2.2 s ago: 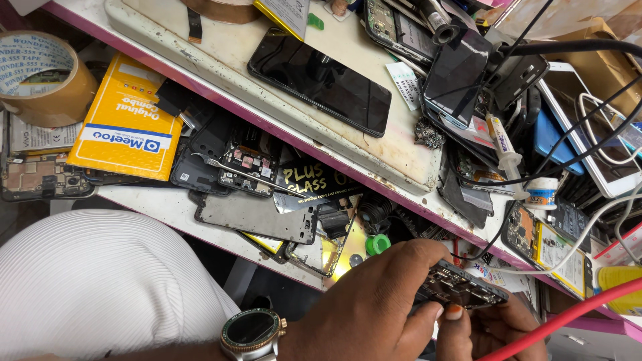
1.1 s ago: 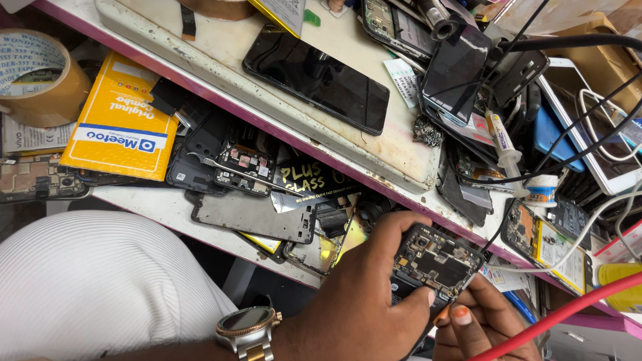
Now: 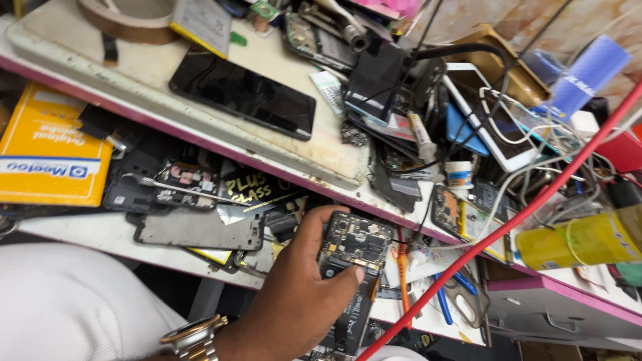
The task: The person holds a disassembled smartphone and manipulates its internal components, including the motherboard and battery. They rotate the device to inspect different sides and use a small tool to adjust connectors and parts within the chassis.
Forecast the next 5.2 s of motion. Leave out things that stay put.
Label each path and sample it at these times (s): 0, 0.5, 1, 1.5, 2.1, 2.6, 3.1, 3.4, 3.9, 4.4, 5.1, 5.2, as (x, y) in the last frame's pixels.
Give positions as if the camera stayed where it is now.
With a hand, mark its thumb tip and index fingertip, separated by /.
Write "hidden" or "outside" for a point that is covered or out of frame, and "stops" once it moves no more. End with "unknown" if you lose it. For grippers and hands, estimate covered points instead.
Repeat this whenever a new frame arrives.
disassembled smartphone: (351, 276) (340, 264) (338, 270) (359, 276) (361, 261) (348, 243) (343, 242) (342, 243) (341, 247) (331, 247) (341, 248) (341, 248)
intact smartphone with rose-gold edge: hidden (543, 258) (487, 249) (445, 201) (454, 207) stops
red charging cable: (512, 223) outside outside outside outside stops
left hand: (357, 273)/(353, 220) (349, 254)/(335, 204) (345, 262)/(332, 206) (358, 264)/(342, 198) (358, 251)/(334, 177) (357, 251)/(337, 172) (350, 237)/(343, 178) (349, 237)/(347, 188) (349, 239)/(356, 193) (353, 232)/(358, 197) (352, 229)/(350, 191) (353, 231)/(350, 191)
right hand: (530, 301)/(605, 300) (547, 309)/outside (471, 296)/(549, 303) (437, 241)/(507, 238) (412, 310)/(443, 282) (366, 305)/(368, 281) (364, 304)/(365, 279) (358, 302)/(360, 278) (350, 303)/(353, 283) (342, 308)/(343, 283) (377, 301)/(377, 261) (376, 303)/(376, 264)

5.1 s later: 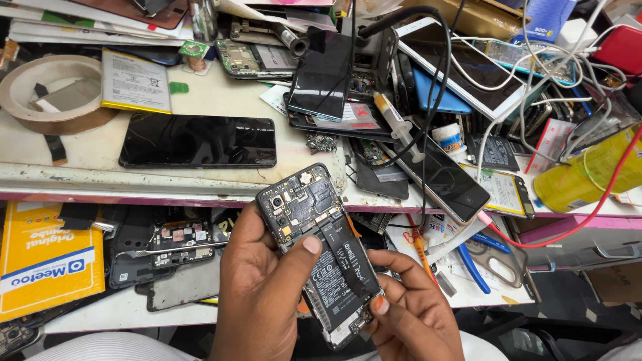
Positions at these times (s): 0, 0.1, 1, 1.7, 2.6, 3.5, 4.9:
disassembled smartphone: (321, 255) (321, 254) (344, 289) (325, 254) (334, 264) (347, 286) (352, 285)
left hand: (313, 238)/(307, 200) (313, 240)/(307, 200) (366, 318)/(365, 243) (336, 236)/(343, 201) (357, 250)/(356, 231) (372, 265)/(369, 236) (376, 280)/(372, 242)
right hand: (375, 296)/(370, 254) (376, 297)/(371, 257) (422, 304)/(382, 254) (361, 318)/(373, 276) (374, 301)/(384, 278) (397, 289)/(404, 268) (390, 284)/(402, 262)

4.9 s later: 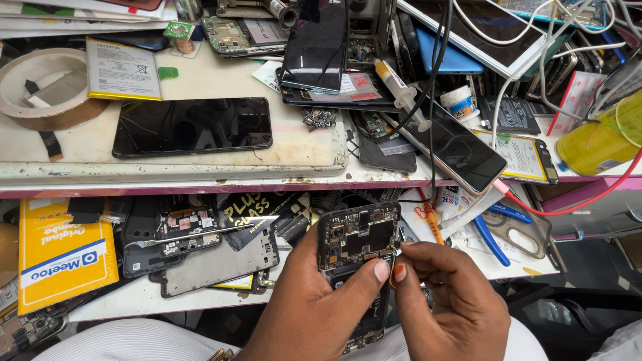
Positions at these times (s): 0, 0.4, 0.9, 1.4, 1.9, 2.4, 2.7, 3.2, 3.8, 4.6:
left hand: (381, 267)/(376, 226) (378, 264)/(378, 227) (380, 265)/(377, 229) (393, 279)/(394, 246) (379, 265)/(379, 235) (378, 264)/(376, 230) (376, 261)/(374, 229) (384, 270)/(379, 241) (392, 278)/(384, 236) (387, 270)/(386, 236)
right hand: (399, 270)/(411, 246) (398, 272)/(412, 246) (398, 268)/(412, 247) (409, 262)/(422, 246) (403, 270)/(418, 243) (397, 271)/(411, 244) (392, 272)/(403, 250) (397, 269)/(404, 266) (415, 274)/(413, 276) (403, 270)/(410, 266)

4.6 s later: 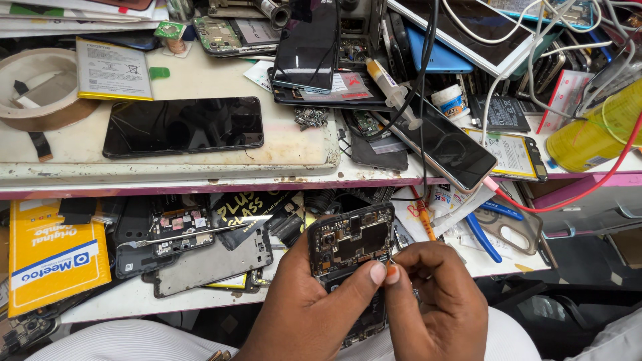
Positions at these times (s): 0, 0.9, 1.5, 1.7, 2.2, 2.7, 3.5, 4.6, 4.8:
disassembled smartphone: (351, 269) (346, 265) (320, 258) (324, 262) (333, 273) (342, 275) (343, 270) (332, 268) (328, 266)
left hand: (375, 268)/(374, 233) (361, 251)/(358, 220) (333, 235)/(332, 215) (340, 240)/(340, 215) (353, 256)/(352, 217) (366, 269)/(362, 232) (367, 270)/(360, 235) (356, 260)/(352, 224) (350, 257)/(348, 222)
right hand: (392, 267)/(399, 263) (399, 264)/(406, 246) (378, 281)/(381, 243) (375, 293)/(377, 257) (375, 290)/(385, 269) (384, 273)/(392, 254) (385, 277)/(402, 249) (383, 284)/(408, 257) (381, 284)/(404, 247)

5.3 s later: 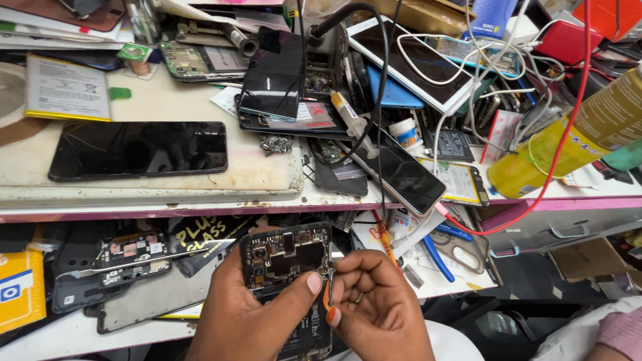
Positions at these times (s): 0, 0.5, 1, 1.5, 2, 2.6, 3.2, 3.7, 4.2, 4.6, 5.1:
disassembled smartphone: (291, 289) (299, 292) (306, 296) (313, 299) (321, 305) (316, 291) (312, 285) (323, 272) (320, 265) (326, 261) (329, 259)
left hand: (315, 276)/(310, 247) (322, 287)/(314, 252) (341, 314)/(321, 255) (340, 315)/(332, 265) (344, 323)/(333, 258) (339, 296)/(322, 233) (328, 283)/(317, 229) (330, 284)/(324, 243) (321, 274)/(311, 228) (322, 278)/(305, 230) (319, 281)/(306, 233)
right hand: (333, 313)/(342, 265) (340, 319)/(340, 286) (350, 316)/(344, 295) (353, 315)/(348, 298) (367, 304)/(355, 304) (356, 292)/(358, 279) (349, 292)/(353, 277) (364, 288)/(366, 272) (349, 277)/(366, 267) (350, 276)/(357, 272) (355, 278)/(361, 272)

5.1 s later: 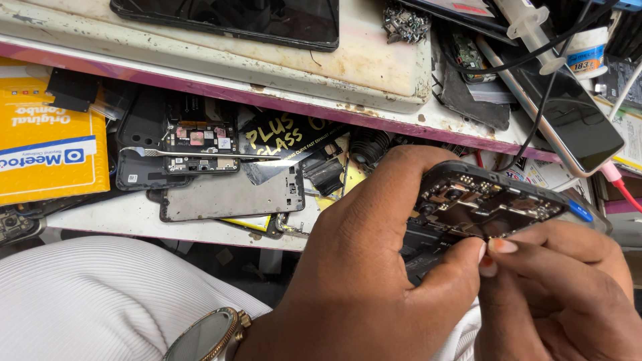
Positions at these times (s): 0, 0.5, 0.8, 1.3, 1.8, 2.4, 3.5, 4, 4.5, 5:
disassembled smartphone: (471, 216) (473, 225) (470, 223) (479, 225) (486, 229) (481, 227) (453, 233) (458, 235) (454, 234) (448, 235)
left hand: (480, 252)/(464, 163) (474, 262)/(468, 202) (472, 258)/(466, 183) (484, 262)/(470, 188) (479, 264)/(467, 203) (473, 263)/(456, 211) (476, 268)/(471, 223) (478, 269)/(456, 197) (478, 267)/(459, 204) (475, 270)/(459, 206)
right hand: (485, 251)/(512, 247) (483, 258)/(514, 259) (483, 262)/(517, 261) (496, 265)/(525, 259) (492, 268)/(514, 266) (493, 264)/(515, 264) (494, 281)/(528, 249) (498, 282)/(536, 249) (507, 286)/(546, 250) (490, 286)/(545, 248)

